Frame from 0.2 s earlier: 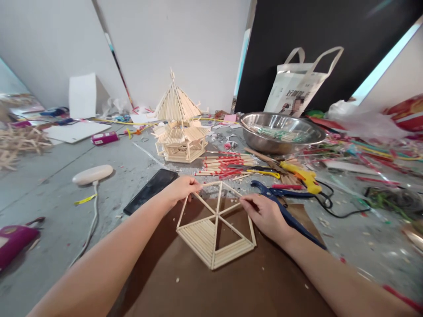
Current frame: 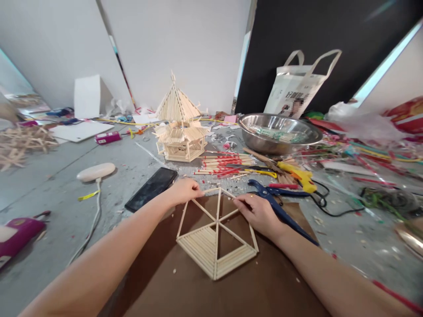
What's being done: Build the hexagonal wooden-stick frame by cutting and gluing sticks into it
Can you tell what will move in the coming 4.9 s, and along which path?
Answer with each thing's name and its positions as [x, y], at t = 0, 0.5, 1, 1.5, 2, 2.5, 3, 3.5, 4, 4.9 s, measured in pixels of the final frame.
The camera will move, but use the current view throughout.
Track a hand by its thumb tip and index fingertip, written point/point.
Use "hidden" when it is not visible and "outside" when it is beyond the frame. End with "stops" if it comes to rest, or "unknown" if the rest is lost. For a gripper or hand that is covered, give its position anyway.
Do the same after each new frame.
hexagonal wooden-stick frame: [217, 226] [215, 228] [216, 231] [216, 234] stops
short wooden stick: hidden hidden [253, 205] [249, 204] [241, 245] [236, 241] [234, 247] [235, 247] stops
left hand: [205, 194]/[197, 198] [199, 199]/[198, 200] [210, 204]/[211, 207] [217, 215]/[216, 216] [232, 241]/[227, 240] [231, 245]/[225, 245] [232, 252]/[225, 249] stops
right hand: [237, 202]/[233, 204] [236, 204]/[232, 206] [264, 203]/[258, 199] [262, 214]/[250, 209] [242, 243]/[235, 237] [244, 236]/[241, 236] [242, 246]/[237, 244] [244, 243]/[241, 243] [247, 242]/[241, 244] [247, 245]/[244, 245]

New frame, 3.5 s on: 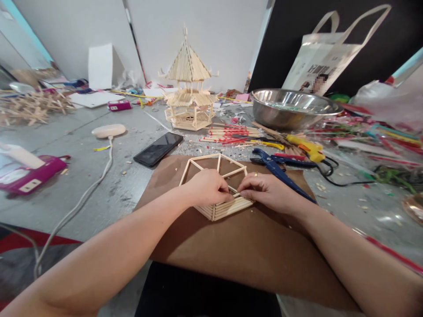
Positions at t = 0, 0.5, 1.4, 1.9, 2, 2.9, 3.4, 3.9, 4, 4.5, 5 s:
short wooden stick: [234, 196] [235, 196] [236, 197] [236, 197] [236, 197] [236, 196] [236, 196] [236, 196] [236, 196] [239, 186] [236, 175]
left hand: [233, 197]/[226, 198] [233, 199]/[227, 199] [233, 200]/[226, 200] [234, 201]/[225, 200] [234, 201]/[226, 200] [233, 201]/[224, 200] [233, 200]/[224, 200] [233, 200]/[224, 200] [233, 200]/[224, 200] [240, 189]/[232, 191] [237, 179]/[231, 188]
right hand: [243, 193]/[239, 195] [246, 192]/[240, 195] [246, 194]/[243, 195] [245, 194]/[243, 196] [245, 194]/[243, 196] [244, 193]/[242, 196] [246, 194]/[242, 197] [245, 193]/[242, 196] [245, 193]/[243, 197] [248, 185]/[245, 186] [259, 172]/[252, 167]

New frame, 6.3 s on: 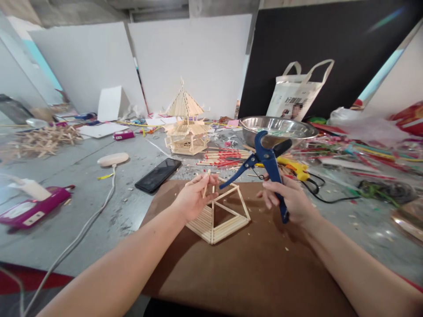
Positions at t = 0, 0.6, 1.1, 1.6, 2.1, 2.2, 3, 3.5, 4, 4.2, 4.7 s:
short wooden stick: [206, 184] [224, 188] [220, 186] [217, 192] [217, 192] [217, 192] [216, 193] [216, 193] [214, 193] [215, 194] [218, 191]
blue cutter: [266, 162] [261, 170] [254, 185] [240, 195] stops
left hand: [209, 176]/[212, 182] [227, 190]/[228, 200] [222, 187]/[224, 196] [226, 195]/[234, 195] [227, 196]/[234, 198] [228, 196]/[234, 198] [227, 197]/[229, 204] [226, 194]/[229, 198] [225, 191]/[230, 195] [224, 190]/[227, 192] [227, 193]/[230, 196]
right hand: [264, 183]/[265, 184] [266, 199]/[245, 186] [253, 199]/[252, 178] [248, 209]/[240, 188] [249, 209]/[240, 189] [249, 209]/[240, 189] [248, 210]/[239, 191] [249, 211]/[241, 195] [248, 208]/[243, 196] [249, 209]/[243, 197] [249, 210]/[240, 190]

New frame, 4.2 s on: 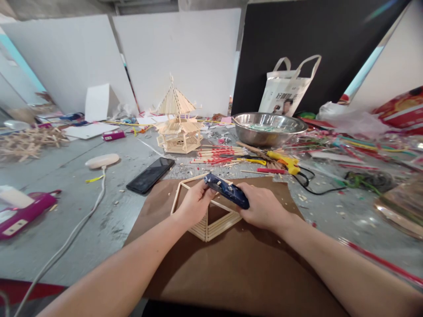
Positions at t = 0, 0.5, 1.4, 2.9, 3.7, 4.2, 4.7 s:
short wooden stick: [208, 191] [211, 189] hidden [222, 206] [223, 212] stops
blue cutter: [229, 191] [232, 190] [232, 197] [244, 183] stops
left hand: [217, 187]/[220, 189] [219, 190]/[223, 193] [218, 195]/[216, 204] [224, 206]/[216, 215] [227, 209]/[215, 216] [222, 213]/[215, 217] [223, 213]/[215, 217]
right hand: [242, 204]/[237, 193] [243, 206]/[233, 186] [244, 210]/[232, 192] [242, 189]/[246, 175] [230, 208]/[229, 209] stops

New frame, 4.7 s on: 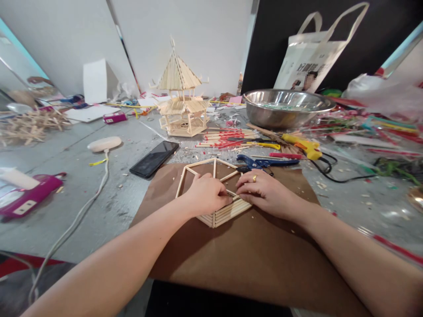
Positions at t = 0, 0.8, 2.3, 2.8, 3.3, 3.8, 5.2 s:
short wooden stick: [234, 198] [232, 200] [226, 176] [228, 175] [215, 161] [225, 175] [224, 177]
blue cutter: [255, 165] [255, 165] [263, 168] [262, 168] [291, 137] [275, 150] [247, 179]
left hand: [232, 200]/[223, 203] [230, 201]/[224, 204] [226, 178]/[230, 170] [225, 173]/[231, 167] [218, 166]/[218, 168] [233, 178]/[229, 185] [233, 180]/[240, 178]
right hand: [241, 195]/[237, 198] [251, 191]/[242, 199] [260, 171]/[269, 165] [265, 177]/[271, 177] [279, 168]/[285, 168] [274, 180]/[253, 161] [255, 192]/[244, 173]

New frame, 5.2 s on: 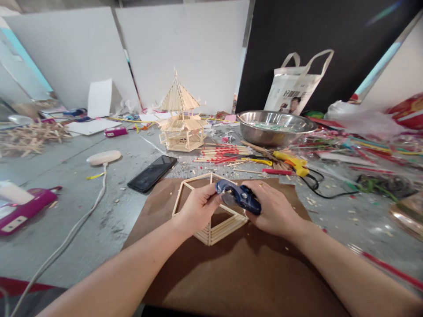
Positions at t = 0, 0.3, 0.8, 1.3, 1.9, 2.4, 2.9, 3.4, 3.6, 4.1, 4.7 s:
short wooden stick: [219, 194] [220, 194] [219, 194] [218, 193] [228, 190] [227, 206] [227, 213] [227, 217] [227, 217] [228, 216] [225, 192]
blue cutter: [241, 195] [241, 196] [241, 196] [240, 196] [253, 179] [250, 179] [248, 181] [247, 183] stops
left hand: [227, 196]/[234, 194] [227, 197]/[235, 195] [226, 197]/[233, 199] [227, 196]/[227, 204] [228, 196]/[230, 198] [230, 207]/[222, 214] [231, 213]/[221, 220] [233, 217]/[222, 219] [232, 219]/[221, 218] [233, 220]/[221, 221] [224, 195]/[224, 198]
right hand: [248, 208]/[238, 189] [248, 206]/[239, 190] [249, 208]/[241, 194] [249, 209]/[243, 197] [257, 192]/[257, 181] [258, 192]/[257, 178] [256, 195]/[254, 179] [256, 195]/[253, 181] [256, 196]/[253, 180] [255, 197]/[252, 180] [253, 199]/[249, 177]

